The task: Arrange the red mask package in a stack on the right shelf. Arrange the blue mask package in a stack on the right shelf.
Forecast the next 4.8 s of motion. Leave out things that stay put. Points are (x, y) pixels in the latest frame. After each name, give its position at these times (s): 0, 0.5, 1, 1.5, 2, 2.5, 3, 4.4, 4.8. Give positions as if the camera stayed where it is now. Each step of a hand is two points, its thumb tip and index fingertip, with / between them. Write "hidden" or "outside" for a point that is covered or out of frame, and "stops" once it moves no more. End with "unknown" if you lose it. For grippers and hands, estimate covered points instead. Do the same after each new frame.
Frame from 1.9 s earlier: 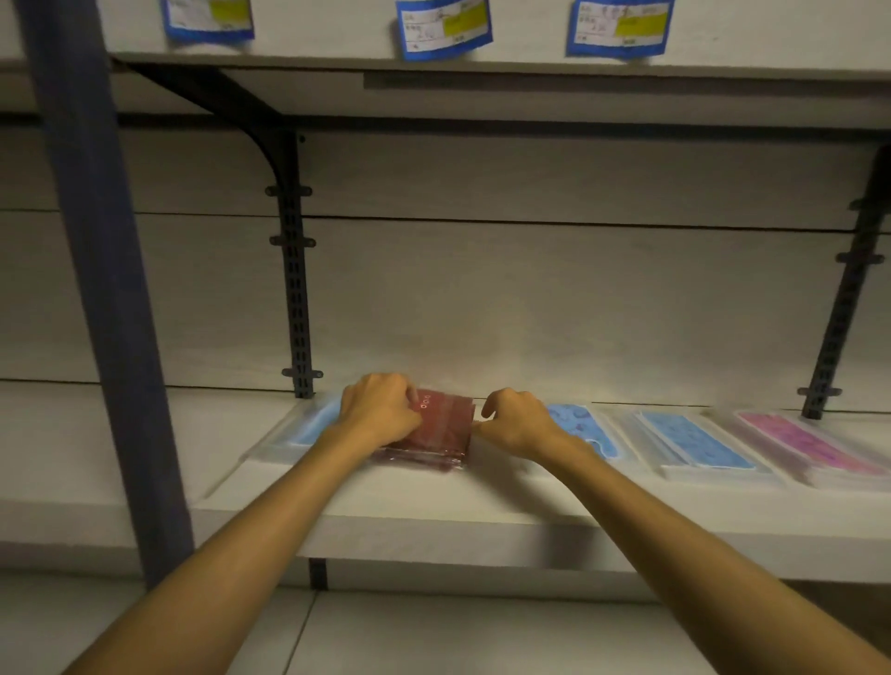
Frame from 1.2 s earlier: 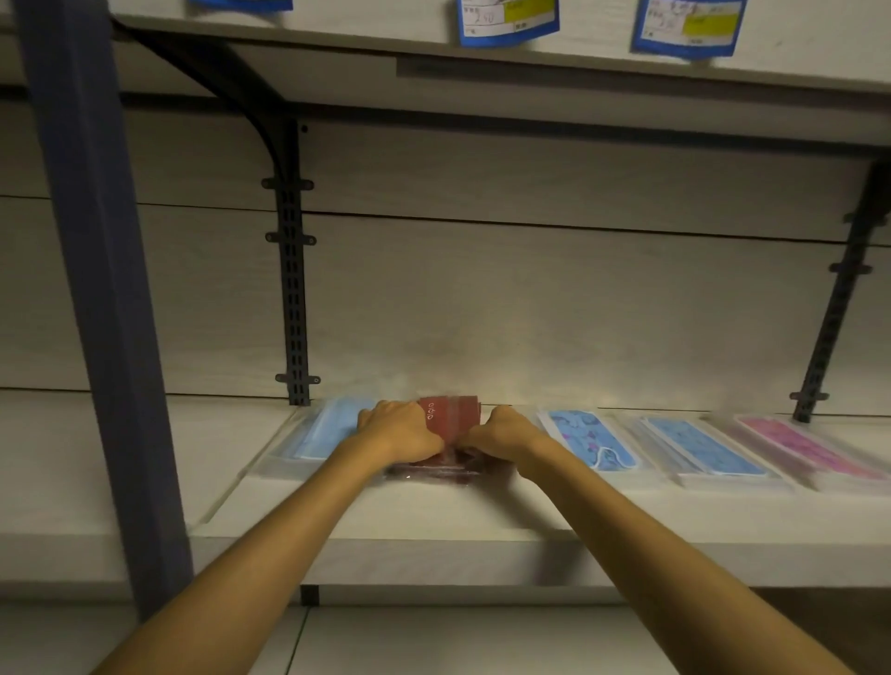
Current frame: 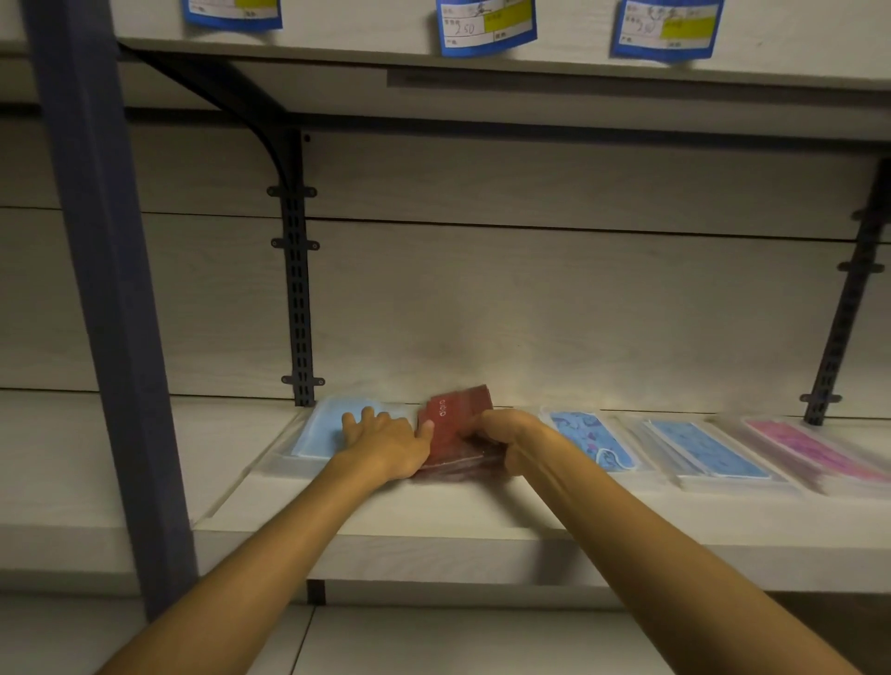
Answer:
stack of red mask packages: (457, 431) (473, 379) (480, 385) (476, 389) (473, 382) (471, 382) (467, 431) (483, 435) (482, 442)
left hand: (429, 419)/(401, 443) (475, 413)/(458, 386) (480, 443)/(469, 392) (483, 444)/(477, 411) (477, 429)/(452, 370) (476, 428)/(443, 346) (476, 451)/(470, 428) (471, 451)/(489, 452) (425, 410)/(418, 403)
right hand: (466, 434)/(461, 439) (484, 412)/(483, 390) (493, 428)/(482, 388) (494, 430)/(481, 393) (488, 427)/(503, 359) (492, 431)/(504, 342) (493, 438)/(485, 427) (475, 450)/(485, 453) (473, 428)/(465, 421)

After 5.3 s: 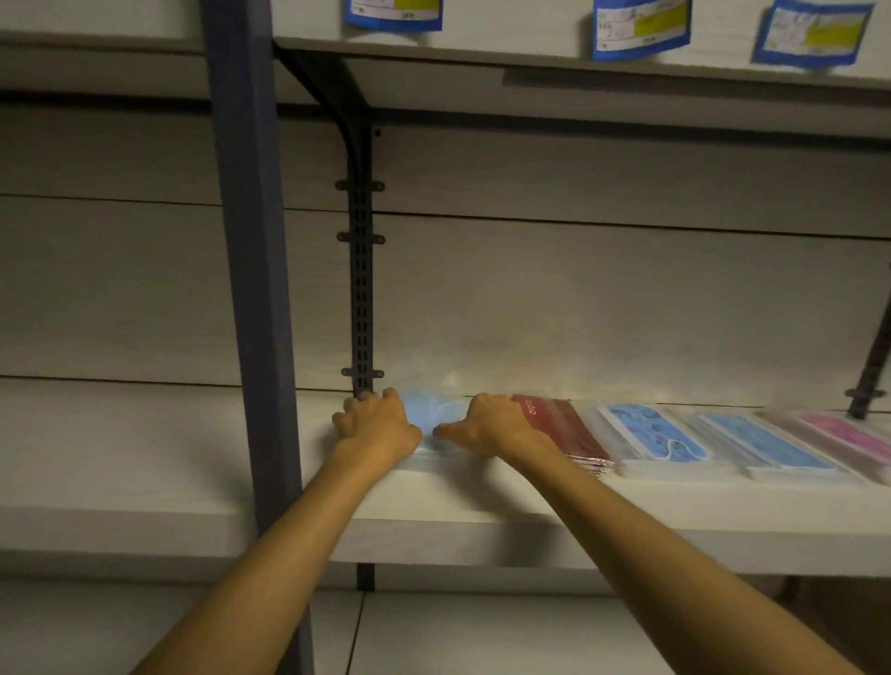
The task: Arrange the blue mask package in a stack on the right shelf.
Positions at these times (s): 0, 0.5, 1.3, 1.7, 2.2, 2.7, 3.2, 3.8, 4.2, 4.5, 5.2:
stack of plain light blue mask packages: (425, 425) (423, 422) (447, 359) (441, 355) (442, 370) (440, 365) (442, 363) (441, 382) (439, 423) stops
left hand: (402, 427)/(385, 404) (415, 419)/(398, 423) (441, 403)/(416, 359) (436, 384)/(388, 350) (440, 387)/(421, 362) (440, 380)/(410, 355) (434, 397)/(413, 370) (431, 395)/(394, 370) (444, 435)/(418, 416) (430, 429)/(415, 402) (429, 437)/(438, 432)
right hand: (440, 425)/(469, 435) (438, 451)/(453, 435) (463, 392)/(489, 349) (462, 388)/(471, 364) (465, 393)/(471, 365) (461, 385)/(466, 361) (459, 398)/(454, 377) (462, 398)/(471, 389) (463, 436)/(480, 428) (461, 439)/(474, 399) (464, 437)/(460, 438)

